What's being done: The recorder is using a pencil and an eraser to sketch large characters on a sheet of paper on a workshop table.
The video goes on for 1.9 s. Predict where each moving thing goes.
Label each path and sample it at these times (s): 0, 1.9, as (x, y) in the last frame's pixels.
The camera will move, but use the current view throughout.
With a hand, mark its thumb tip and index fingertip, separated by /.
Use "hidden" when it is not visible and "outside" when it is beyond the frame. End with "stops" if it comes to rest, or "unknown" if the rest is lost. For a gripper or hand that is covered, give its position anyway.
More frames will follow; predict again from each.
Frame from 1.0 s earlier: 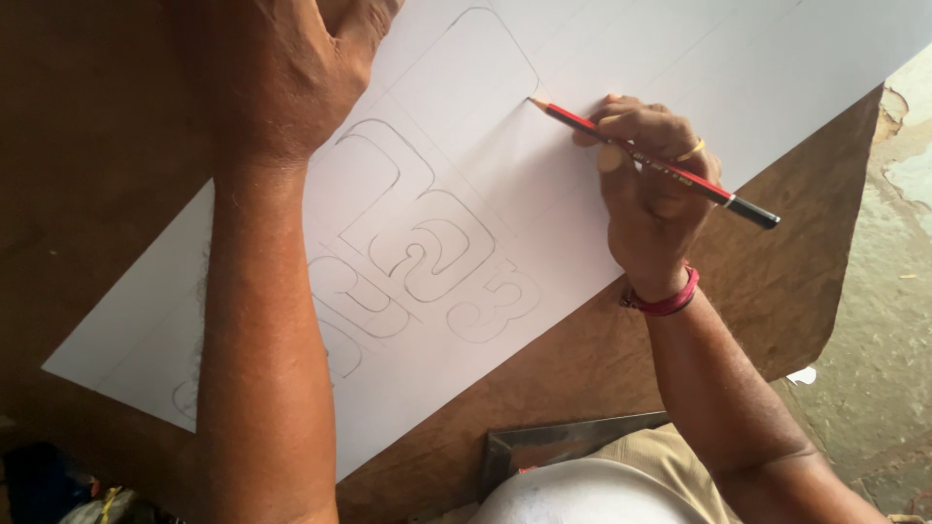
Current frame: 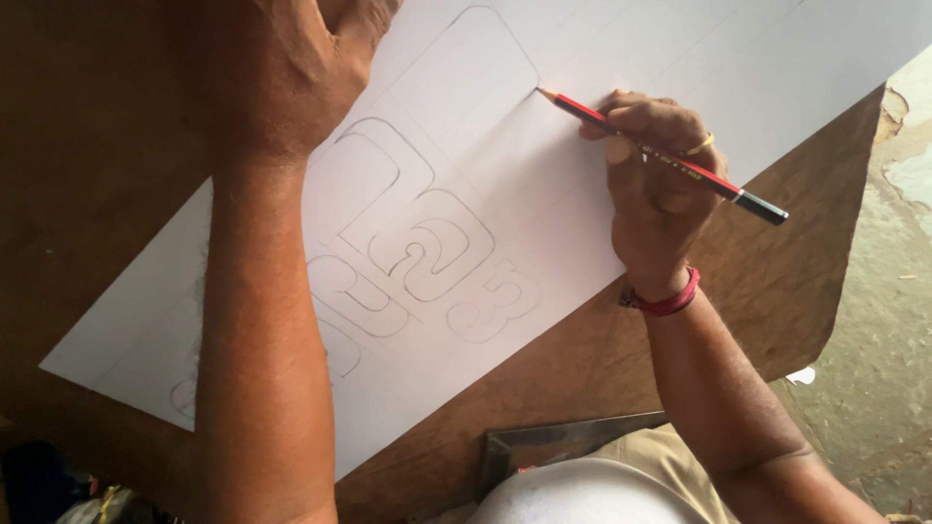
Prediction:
red pencil with black end: (663, 154) (630, 239)
right hand: (611, 138)/(618, 124) (616, 237)/(598, 213)

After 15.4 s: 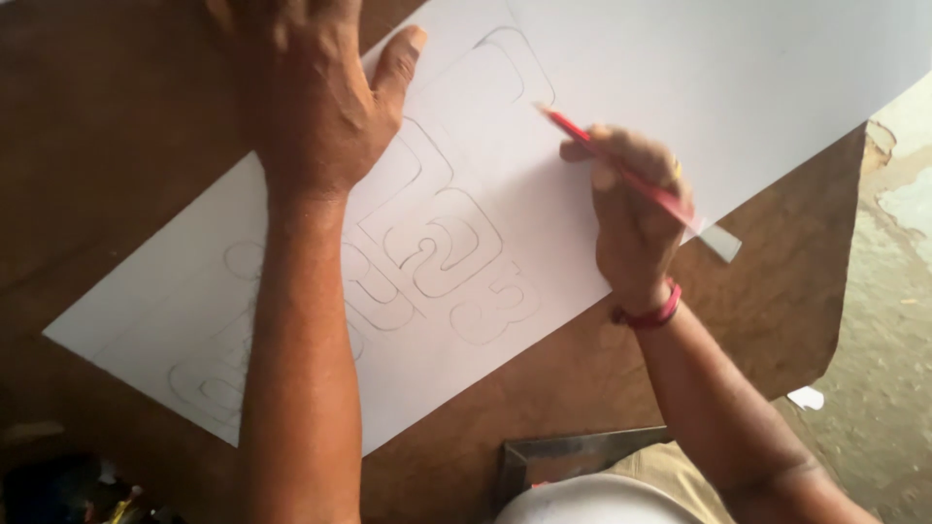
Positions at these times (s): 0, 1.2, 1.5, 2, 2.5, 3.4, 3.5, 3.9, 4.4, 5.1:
red pencil with black end: (636, 180) (587, 283) (585, 283) (584, 283) (615, 305) (627, 226) (620, 228) (667, 246) (636, 240) (926, 158)
long white paper sheet with sketched characters: (518, 172) (518, 172) (518, 172) (535, 160) (510, 163) (514, 159) (511, 159) (492, 143) (523, 162) (595, 107)
left hand: (421, 32)/outside (366, 154)/(325, 118) (370, 139)/(331, 134) (404, 103)/(378, 90) (373, 83)/(353, 74) (378, 83)/(353, 82) (375, 80)/(351, 85) (349, 61)/(329, 74) (377, 66)/(356, 85) (312, 132)/(289, 138)
right hand: (594, 171)/(598, 152) (545, 327)/(558, 256) (547, 326)/(558, 257) (545, 328)/(556, 258) (579, 327)/(590, 274) (595, 216)/(587, 200) (584, 218)/(581, 202) (629, 238)/(627, 225) (605, 237)/(598, 208) (808, 126)/outside

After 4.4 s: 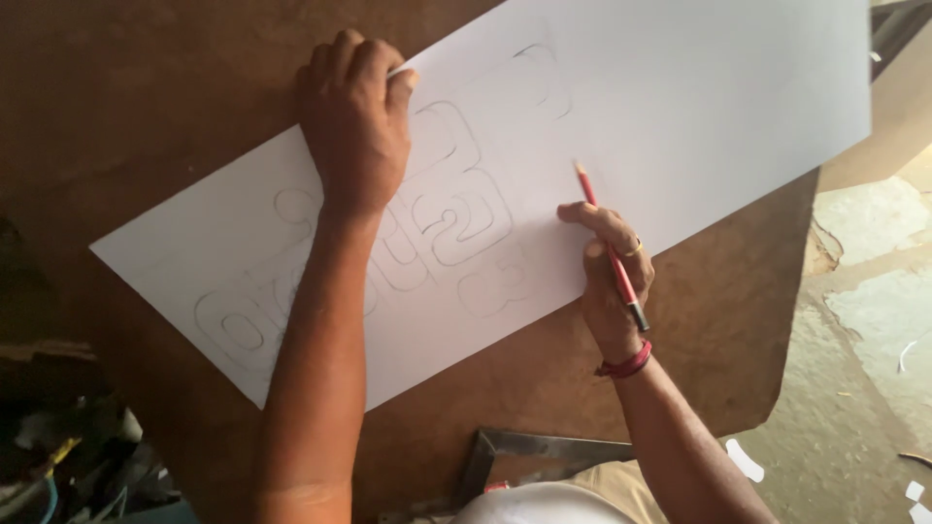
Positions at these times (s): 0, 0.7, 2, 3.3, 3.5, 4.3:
red pencil with black end: (612, 246) (838, 191) (642, 129) (632, 174) (639, 169) (617, 172)
long white paper sheet with sketched characters: (524, 169) (588, 116) (493, 99) (513, 59) stops
left hand: (415, 65)/(396, 76) (366, 82)/(346, 86) (404, 204)/(354, 148) (480, 151)/(452, 70) stops
right hand: (586, 241)/(582, 214) (753, 157)/(860, 84) (594, 178)/(601, 102) (607, 159)/(605, 136) (614, 151)/(617, 139) (587, 154)/(592, 139)

